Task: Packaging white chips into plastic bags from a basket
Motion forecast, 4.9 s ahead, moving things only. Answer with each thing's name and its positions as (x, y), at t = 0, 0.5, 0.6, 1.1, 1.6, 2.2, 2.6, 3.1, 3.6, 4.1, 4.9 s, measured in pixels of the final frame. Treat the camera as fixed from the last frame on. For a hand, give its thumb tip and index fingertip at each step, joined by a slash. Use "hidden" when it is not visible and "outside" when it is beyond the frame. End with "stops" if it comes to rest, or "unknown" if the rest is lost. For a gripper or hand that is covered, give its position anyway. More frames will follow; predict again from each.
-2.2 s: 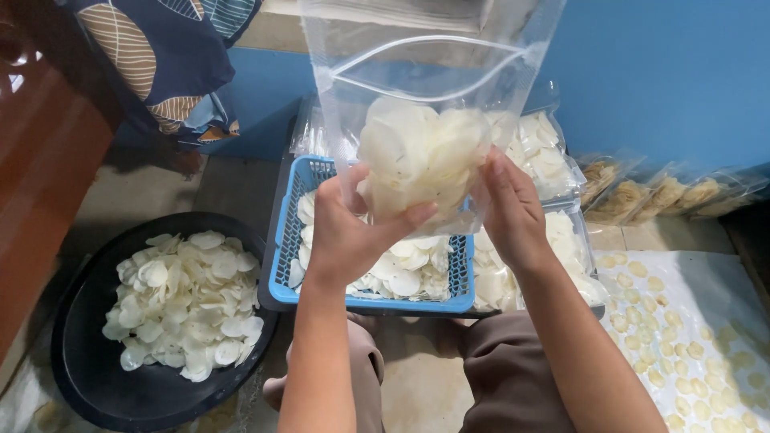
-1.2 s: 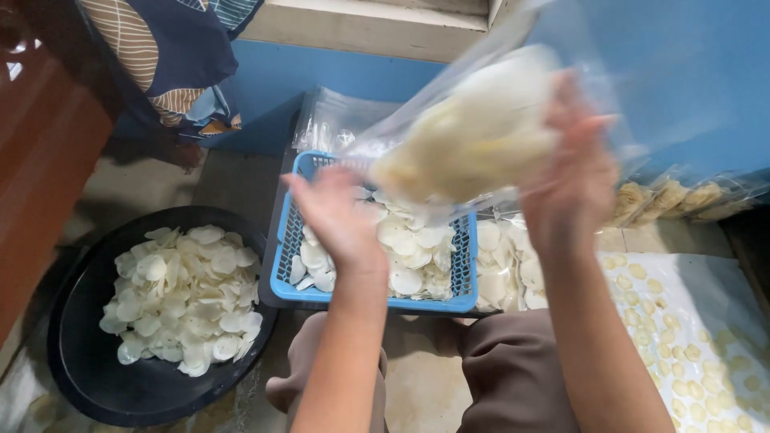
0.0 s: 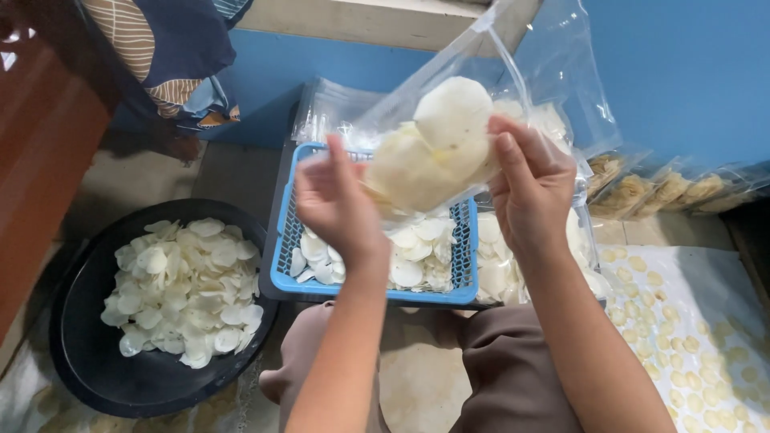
clear zip bag of white chips: (451, 135) (418, 156) (415, 168) (427, 222) (439, 211) (442, 220) (448, 218) (450, 210) (450, 225) (449, 213) (449, 212)
left hand: (334, 134)/(343, 162) (305, 131)/(316, 158) (319, 132)/(326, 154) (369, 143)/(371, 160) (409, 233)/(398, 156) (406, 227)/(388, 169) (428, 245)/(405, 154) (409, 219)/(385, 182) (426, 246)/(406, 184) (405, 206)/(396, 165) (400, 200)/(389, 171)
right hand: (509, 139)/(500, 123) (534, 142)/(537, 129) (595, 141)/(553, 151) (500, 259)/(477, 238) (479, 215)/(463, 172) (498, 247)/(473, 181) (486, 230)/(464, 178) (517, 247)/(487, 208) (512, 286)/(471, 224) (495, 257)/(467, 182) (531, 260)/(519, 202)

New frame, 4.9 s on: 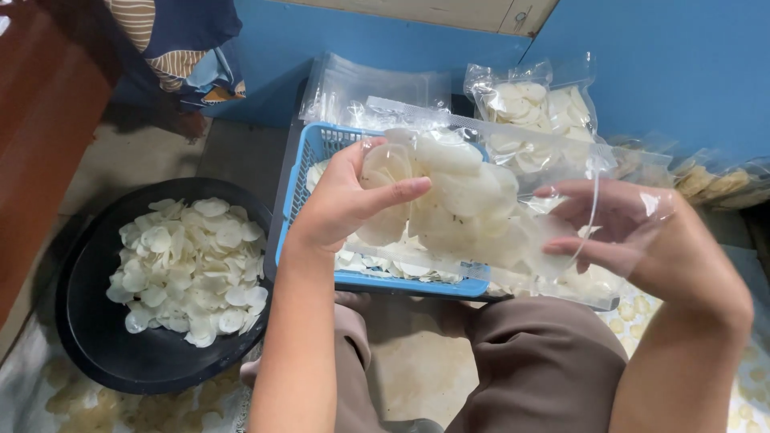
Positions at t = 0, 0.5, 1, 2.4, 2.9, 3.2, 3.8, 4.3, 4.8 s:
clear zip bag of white chips: (469, 202) (467, 216) (466, 208) (441, 157) (395, 218) (407, 225) (405, 229) (428, 227) (425, 231)
left hand: (418, 189)/(406, 156) (432, 203)/(421, 161) (437, 212)/(418, 156) (402, 138)/(329, 112) (359, 174)/(370, 157) (359, 197)/(390, 194) (366, 218)/(392, 196) (395, 214)/(417, 198) (399, 219)/(418, 197)
right hand: (554, 256)/(544, 193) (540, 266)/(508, 216) (547, 253)/(518, 186) (596, 145)/(594, 135) (396, 219)/(381, 211) (450, 226)/(438, 202) (424, 216)/(418, 207) (438, 187)/(438, 179) (444, 217)/(430, 200)

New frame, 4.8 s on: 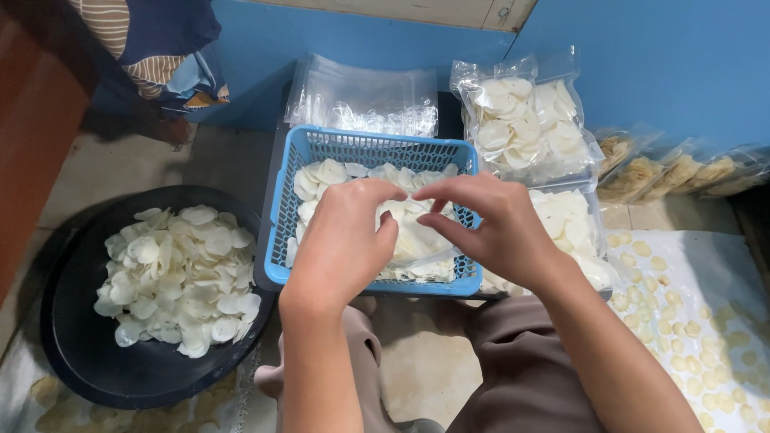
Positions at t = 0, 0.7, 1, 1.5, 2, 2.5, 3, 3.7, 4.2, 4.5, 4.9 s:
clear zip bag of white chips: (411, 229) (385, 213) (388, 212) (404, 212) (402, 214) (397, 230) (411, 237) (415, 242) stops
small bunch of white chips: hidden hidden (438, 206) (457, 154) (414, 197) hidden hidden hidden hidden hidden hidden
left hand: (384, 218)/(404, 195) (339, 204)/(362, 181) (343, 205)/(367, 183) (363, 201)/(384, 177) (368, 200)/(386, 177) (375, 203)/(393, 180) (389, 209)/(416, 196) (400, 206)/(421, 192) (396, 206)/(415, 190) (397, 203)/(415, 190) (385, 204)/(406, 199)
right hand: (430, 214)/(414, 197) (426, 235)/(421, 228) (443, 209)/(434, 203) (482, 154)/(497, 112) (424, 207)/(410, 176) (410, 225)/(394, 232) (413, 253)/(424, 248) (410, 234)/(418, 239) (415, 239)/(423, 244) (409, 235)/(421, 236) (407, 235)/(420, 244)

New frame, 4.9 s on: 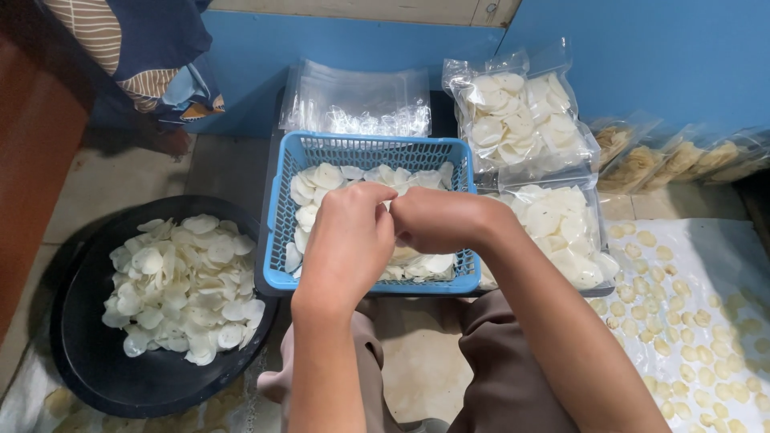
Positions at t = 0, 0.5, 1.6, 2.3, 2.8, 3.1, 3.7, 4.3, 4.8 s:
clear zip bag of white chips: (402, 245) (402, 245) (390, 240) (360, 211) (364, 209) (363, 211) (388, 226) (385, 236) (384, 231)
left hand: (371, 207)/(393, 201) (373, 208)/(400, 218) (358, 215)/(384, 202) (318, 202)/(327, 185) (326, 204)/(332, 184) (317, 201)/(341, 183) (365, 204)/(390, 199) (364, 204)/(384, 193) (351, 203)/(372, 191)
right hand: (399, 236)/(412, 245) (401, 242)/(409, 234) (391, 233)/(388, 242) (432, 247)/(428, 244) (413, 225)/(419, 227) (435, 201)/(426, 201) (398, 201)/(389, 200) (392, 239)/(405, 238) (399, 216)/(363, 223)

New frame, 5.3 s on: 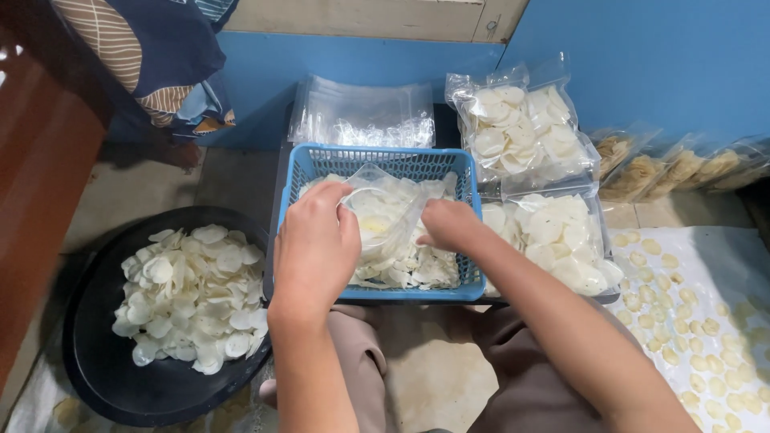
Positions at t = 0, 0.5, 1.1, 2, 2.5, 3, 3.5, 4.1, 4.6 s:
clear zip bag of white chips: (383, 216) (381, 217) (398, 220) (374, 215) (377, 216) (391, 225) (390, 234) stops
left hand: (334, 209)/(353, 194) (336, 211)/(355, 194) (363, 213)/(380, 194) (324, 212)/(343, 190) (329, 214)/(348, 192) (363, 217)/(376, 194) (379, 219)/(393, 197) (377, 217)/(386, 196) (367, 215)/(382, 196)
right hand: (421, 243)/(435, 224) (429, 228)/(435, 234) (420, 202)/(396, 182) (445, 231)/(429, 223) (445, 196)/(443, 193) (403, 208)/(389, 208) (400, 240)/(392, 246) (392, 239)/(390, 234) (389, 242)/(393, 238)

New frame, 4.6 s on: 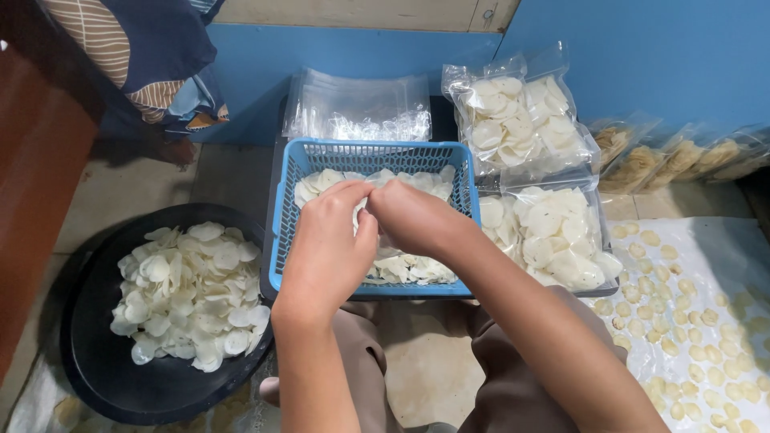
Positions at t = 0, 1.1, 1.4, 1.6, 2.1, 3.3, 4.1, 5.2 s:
clear zip bag of white chips: (383, 231) (378, 214) (377, 214) (376, 214) (387, 227) (387, 245) (388, 242) (366, 214)
left hand: (360, 208)/(375, 189) (329, 212)/(354, 190) (329, 212)/(352, 189) (331, 211)/(352, 191) (360, 206)/(377, 188) (364, 212)/(385, 203) (364, 213)/(390, 201) (311, 206)/(338, 188)
right hand: (384, 236)/(388, 232) (434, 235)/(437, 229) (444, 233)/(441, 231) (441, 183)/(431, 148) (402, 218)/(388, 226) (401, 226)/(402, 240) (396, 234)/(393, 233) (429, 181)/(418, 180)

